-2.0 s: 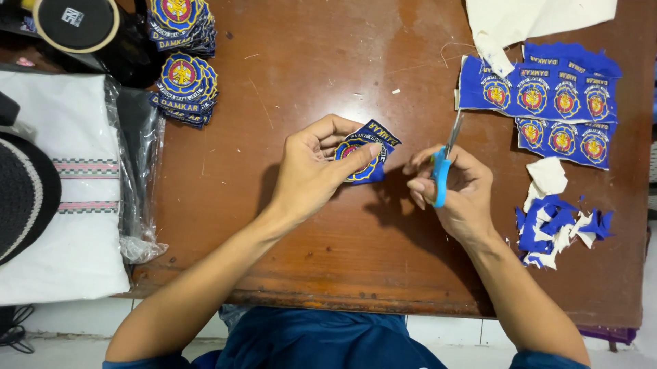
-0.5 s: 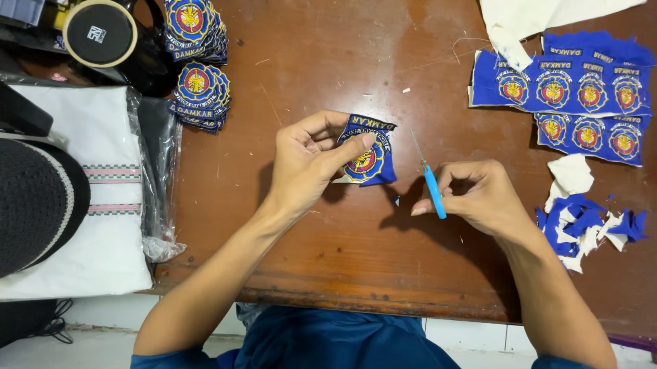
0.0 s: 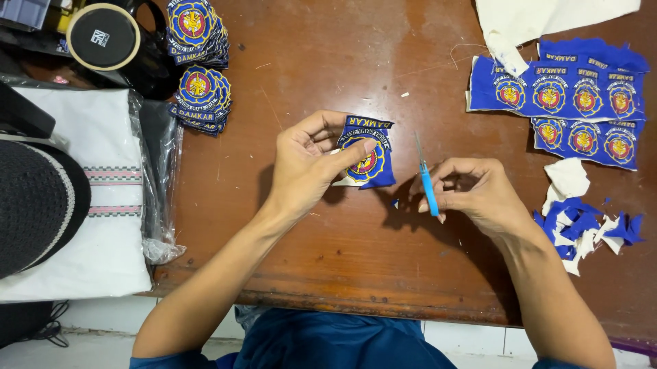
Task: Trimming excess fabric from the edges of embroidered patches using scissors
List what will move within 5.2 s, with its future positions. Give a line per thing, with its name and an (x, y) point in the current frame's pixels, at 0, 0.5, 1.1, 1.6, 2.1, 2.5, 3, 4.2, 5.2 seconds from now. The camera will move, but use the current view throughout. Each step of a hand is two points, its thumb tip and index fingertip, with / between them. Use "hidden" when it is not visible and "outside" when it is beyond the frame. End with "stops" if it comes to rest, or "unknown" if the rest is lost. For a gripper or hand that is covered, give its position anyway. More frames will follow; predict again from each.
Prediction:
blue-handled scissors: (426, 173) (415, 186) (408, 185) (409, 183) (409, 183) stops
left hand: (375, 142)/(362, 124) (379, 141)/(371, 126) (380, 147)/(372, 131) stops
right hand: (418, 208)/(429, 194) (407, 215)/(415, 198) (406, 219)/(412, 210) (404, 216)/(411, 211) (402, 215)/(412, 214) stops

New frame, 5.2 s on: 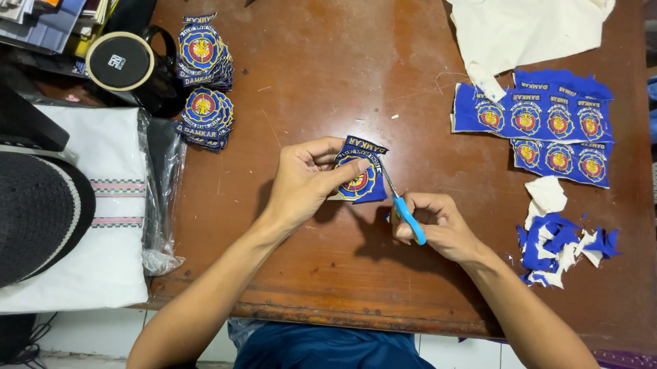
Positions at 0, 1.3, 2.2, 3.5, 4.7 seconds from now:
blue embroidered DAMKAR patch: (358, 168) (357, 167) (349, 167) (345, 180) (343, 181)
blue-handled scissors: (398, 202) (399, 203) (406, 200) (402, 217) (399, 212)
left hand: (370, 164)/(365, 148) (367, 167)/(364, 147) (364, 154)/(360, 147) (368, 170)/(360, 170) (375, 173)/(368, 173)
right hand: (392, 230)/(405, 229) (390, 233)/(405, 231) (403, 234)/(420, 229) (406, 252)/(421, 245) (398, 249)/(421, 243)

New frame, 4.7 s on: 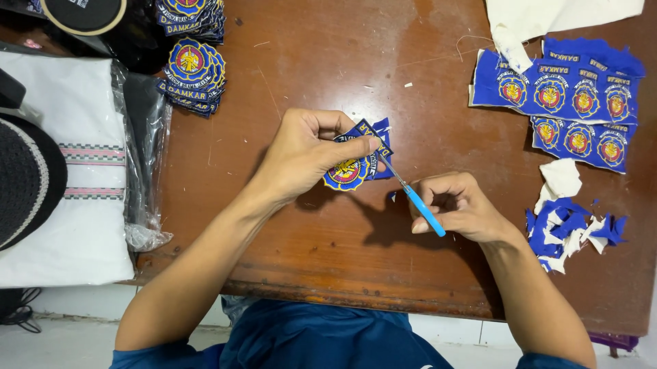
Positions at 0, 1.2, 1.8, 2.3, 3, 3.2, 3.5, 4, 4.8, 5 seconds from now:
blue embroidered DAMKAR patch: (354, 157) (354, 160) (356, 155) (362, 149) (365, 149) (364, 149) (364, 147) (363, 147) (388, 171) (390, 181)
blue-handled scissors: (410, 192) (410, 193) (415, 193) (408, 187) (404, 183) (405, 182) (405, 181) (405, 182) (448, 152) (434, 155)
left hand: (391, 149)/(383, 148) (386, 152)/(379, 150) (380, 143)/(372, 143) (381, 135)/(373, 136) (385, 132)/(377, 134) (385, 132)/(378, 134) (385, 130)/(378, 134) (384, 129)/(377, 133) (405, 159)/(399, 154) (408, 166)/(405, 162)
right hand: (407, 232)/(431, 226) (406, 234)/(429, 227) (411, 233)/(432, 227) (402, 223)/(419, 220) (393, 217)/(415, 216) (392, 215)/(415, 216) (392, 213)/(415, 216) (393, 215)/(415, 216) (420, 172)/(443, 185) (416, 174)/(440, 185)

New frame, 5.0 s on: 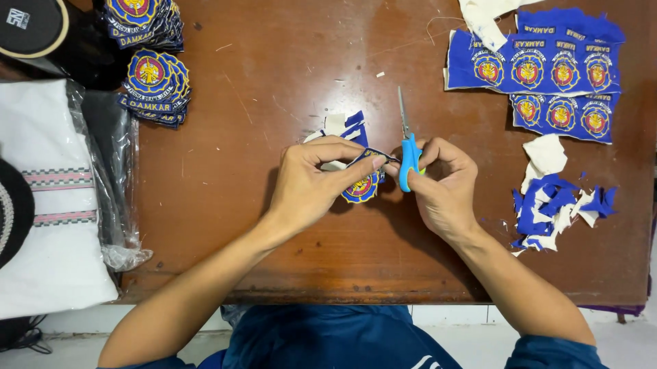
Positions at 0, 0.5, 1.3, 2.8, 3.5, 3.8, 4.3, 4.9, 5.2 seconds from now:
blue embroidered DAMKAR patch: (364, 175) (349, 157) (333, 139) (358, 163) (356, 163) (355, 162) (354, 162) (348, 163) (346, 163)
blue-handled scissors: (409, 144) (414, 137) (417, 133) (386, 176) (384, 174) stops
left hand: (378, 159)/(376, 155) (367, 140)/(361, 138) (344, 115)/(343, 116) (365, 142)/(360, 129) (363, 139)/(360, 127) (361, 138)/(359, 127) (362, 138)/(359, 124) (356, 136)/(352, 122) (356, 135)/(351, 124)
right hand: (392, 165)/(418, 174) (391, 160)/(418, 172) (383, 159)/(410, 173) (373, 201)/(379, 193) (373, 203)/(380, 196) (371, 205)/(379, 198) (368, 202)/(380, 197) (370, 205)/(384, 200) (369, 202)/(389, 200)

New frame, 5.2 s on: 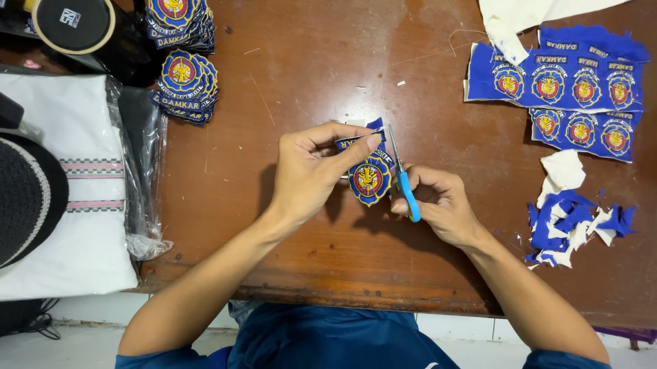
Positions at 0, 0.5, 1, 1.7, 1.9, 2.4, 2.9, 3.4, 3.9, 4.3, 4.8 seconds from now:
blue embroidered DAMKAR patch: (366, 167) (365, 168) (365, 168) (367, 167) (367, 168) (366, 168) (359, 168) (368, 173) (374, 182) (378, 164) (343, 134)
blue-handled scissors: (402, 176) (398, 182) (397, 181) (399, 181) (399, 181) (402, 179) (400, 182) (440, 148) (424, 158) (434, 153) (400, 183)
left hand: (378, 141)/(374, 130) (376, 140)/(372, 132) (375, 140)/(373, 133) (379, 138)/(377, 131) (379, 141)/(377, 134) (377, 141)/(374, 133) (378, 141)/(374, 131) (384, 154)/(387, 141) (393, 182)/(394, 146) (402, 171)/(394, 158) (376, 140)/(362, 125)
right hand: (386, 207)/(405, 206) (386, 214)/(401, 210) (383, 213)/(399, 210) (383, 214)/(400, 211) (382, 214)/(400, 211) (385, 211)/(403, 210) (385, 214)/(401, 211) (417, 172)/(431, 179) (402, 183)/(431, 187) (408, 174)/(433, 184) (381, 212)/(393, 213)

